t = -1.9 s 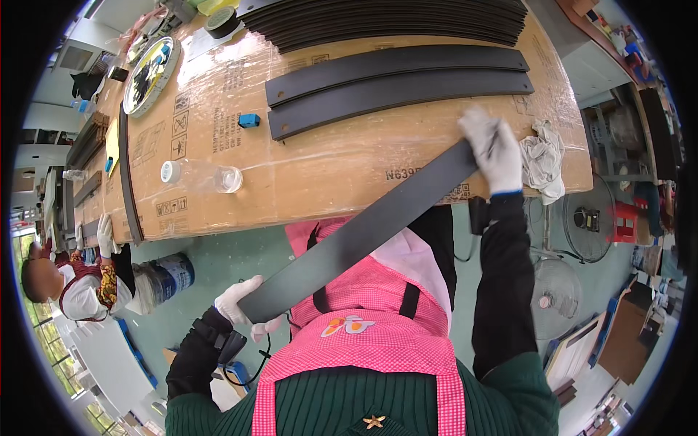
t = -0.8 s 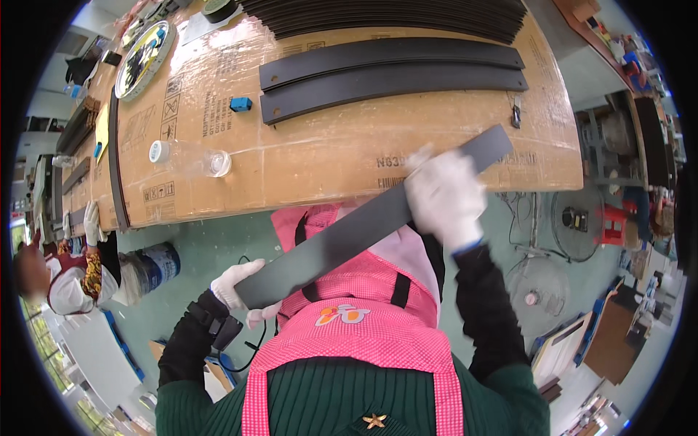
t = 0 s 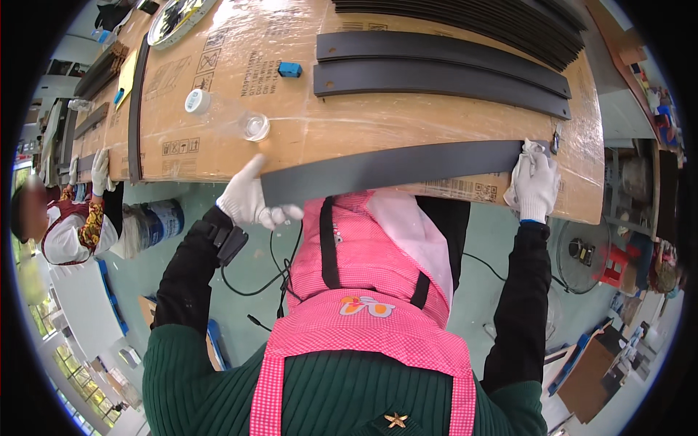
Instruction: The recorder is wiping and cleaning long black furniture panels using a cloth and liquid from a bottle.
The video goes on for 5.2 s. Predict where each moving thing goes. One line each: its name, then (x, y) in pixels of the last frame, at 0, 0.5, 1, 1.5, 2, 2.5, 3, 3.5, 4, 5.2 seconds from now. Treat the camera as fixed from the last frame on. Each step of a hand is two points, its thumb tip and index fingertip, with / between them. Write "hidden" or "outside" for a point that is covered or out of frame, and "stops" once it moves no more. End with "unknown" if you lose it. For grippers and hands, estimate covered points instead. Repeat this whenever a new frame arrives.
long black furniture panel: (399, 165) (384, 159) (384, 157) (387, 156) (375, 158) stops
white wiping cloth: (525, 169) (426, 159) (427, 160) (458, 140) (472, 141) (432, 145) (309, 163) (390, 143) (495, 150) (302, 172)
clear plastic bottle with white cap: (227, 114) (227, 114) (227, 114) (227, 114) (227, 114) (227, 109) (181, 186) (227, 201) (253, 192) (201, 107)
left hand: (269, 163)/(302, 196) (256, 167)/(283, 179) (258, 165)/(277, 177) (259, 163)/(278, 178) (206, 177)/(215, 183) (257, 124)/(226, 96) (207, 196)/(173, 170) (230, 212)/(220, 177) (237, 198)/(250, 169) (236, 114)/(209, 106)
right hand: (527, 158)/(534, 149) (429, 177)/(430, 167) (430, 178)/(429, 166) (458, 161)/(464, 151) (466, 155)/(469, 143) (436, 162)/(433, 142) (316, 182)/(298, 170) (406, 158)/(398, 145) (496, 145)/(503, 135) (307, 185)/(301, 180)

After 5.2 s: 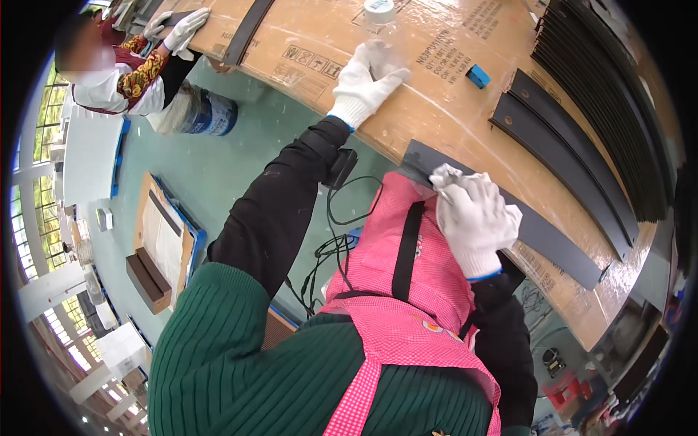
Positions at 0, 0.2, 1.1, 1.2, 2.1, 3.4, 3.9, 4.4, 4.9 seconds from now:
white wiping cloth: (448, 179) (413, 165) (457, 158) (439, 148) (414, 174) (518, 218) (539, 244) (553, 256) (552, 234)
clear plastic bottle with white cap: (381, 41) (383, 45) (382, 42) (385, 41) (386, 46) (366, 40) (370, 44) (364, 36) (373, 44)
left hand: (403, 74)/(376, 44) (407, 78)/(381, 49) (405, 75)/(377, 44) (407, 74)/(380, 44) (407, 74)/(378, 44) (392, 65)/(370, 41) (397, 69)/(371, 43) (391, 66)/(363, 42) (398, 68)/(371, 42)
right hand: (434, 189)/(434, 182) (417, 183)/(419, 178) (448, 171)/(450, 154) (436, 166)/(438, 145) (420, 196)/(422, 189) (509, 235)/(516, 229) (531, 254)/(537, 250) (560, 246)/(565, 246) (551, 239)/(556, 235)

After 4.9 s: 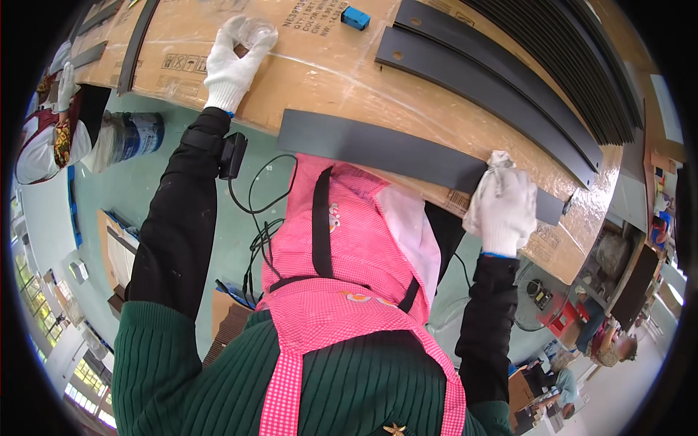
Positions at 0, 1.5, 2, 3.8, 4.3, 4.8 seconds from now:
long black furniture panel: (423, 159) (447, 169) (472, 176) (437, 164) (409, 156) (409, 156)
white wiping cloth: (493, 172) (532, 214) (537, 220) (493, 179) (559, 185) (556, 203)
clear plastic bottle with white cap: (246, 22) (235, 10) (230, 15) (416, 68) (425, 74) (425, 74)
small blue block tool: (354, 17) (354, 17) (354, 17) (354, 17) (351, 21) (436, 226)
left hand: (272, 37)/(243, 20) (258, 35)/(236, 22) (250, 35)/(229, 23) (376, 103)/(365, 56) (337, 28)/(340, 5) (408, 228)/(429, 204)
right hand: (492, 178)/(498, 173) (557, 202)/(557, 208) (551, 214)/(553, 217) (517, 177)/(518, 181) (545, 203)/(568, 196) (422, 244)/(448, 203)

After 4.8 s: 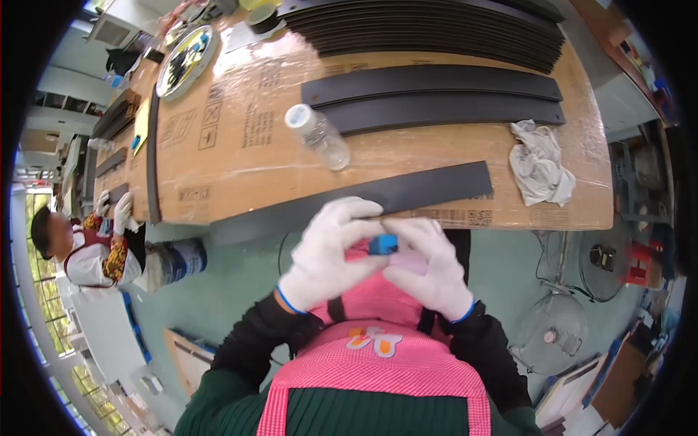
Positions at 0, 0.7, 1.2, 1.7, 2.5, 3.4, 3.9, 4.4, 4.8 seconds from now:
long black furniture panel: (349, 197) (376, 199) (374, 200) (372, 201) (371, 202) (368, 200) (378, 196) (345, 200) (337, 200)
small blue block tool: (383, 244) (506, 161) (502, 158) (502, 158) (501, 160) (502, 183) (556, 192) (557, 188) (561, 181)
left hand: (373, 257)/(376, 230) (374, 218)/(361, 179) (371, 218)/(359, 182) (372, 219)/(358, 182) (373, 220)/(360, 182) (372, 218)/(360, 181) (393, 219)/(381, 174) (462, 288)/(466, 267) (324, 226)/(298, 186)
right hand: (392, 266)/(396, 222) (505, 162)/(502, 151) (496, 160)/(493, 152) (495, 161)/(494, 153) (498, 164)/(498, 153) (498, 188)/(499, 179) (563, 198)/(559, 181) (563, 190)/(563, 170) (571, 185)/(564, 169)

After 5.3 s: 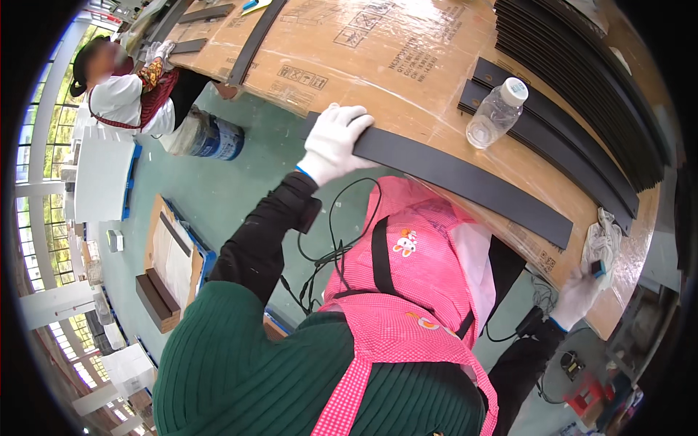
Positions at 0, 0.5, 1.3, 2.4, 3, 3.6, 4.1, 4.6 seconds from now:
long black furniture panel: (442, 168) (453, 178) (463, 187) (441, 178) (463, 187) (468, 227) (467, 232) (466, 234)
small blue block tool: (598, 268) (557, 250) (470, 221) (586, 242) (588, 241) (564, 297) (572, 277) (566, 280)
left hand: (374, 162)/(375, 120) (401, 180)/(417, 146) (409, 188)/(425, 152) (488, 237)/(509, 201) (369, 152)/(380, 101) (336, 204)/(356, 177) (334, 231)/(353, 198) (333, 230)/(351, 197)
right hand: (600, 278)/(599, 260) (569, 257)/(560, 234) (479, 221)/(469, 206) (593, 250)/(590, 231) (595, 250)/(591, 232) (562, 298)/(570, 294) (570, 276)/(576, 274) (565, 277)/(571, 275)

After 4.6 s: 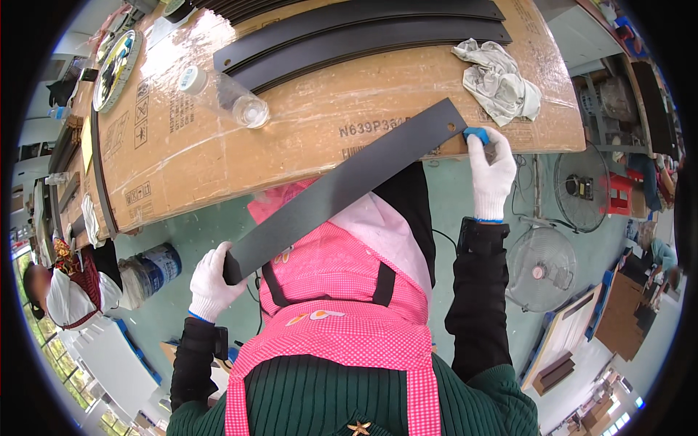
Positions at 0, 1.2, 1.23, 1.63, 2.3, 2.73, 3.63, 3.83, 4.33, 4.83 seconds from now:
long black furniture panel: (349, 182) (459, 108) (459, 110) (459, 123) (464, 130) (471, 139) (468, 152) (469, 152) (468, 148) (469, 143)
small blue block tool: (476, 136) (506, 172) (505, 173) (502, 142) (502, 127) (480, 176) (440, 248) (441, 264) (445, 263) (483, 183)
left hand: (241, 277)/(229, 245) (414, 186)/(385, 139) (417, 185)/(389, 138) (384, 189)/(380, 210) (397, 202)/(393, 214) (411, 201)/(409, 217) (425, 200)/(420, 211) (424, 198)/(420, 213) (370, 158)/(417, 214) (415, 228)/(406, 232)
right hand: (470, 135)/(477, 127) (520, 176)/(514, 166) (518, 177)/(512, 167) (504, 145)/(507, 132) (498, 128)/(504, 115) (473, 180)/(484, 164) (432, 257)/(443, 239) (432, 270)/(445, 253) (440, 270)/(448, 250) (477, 191)/(490, 169)

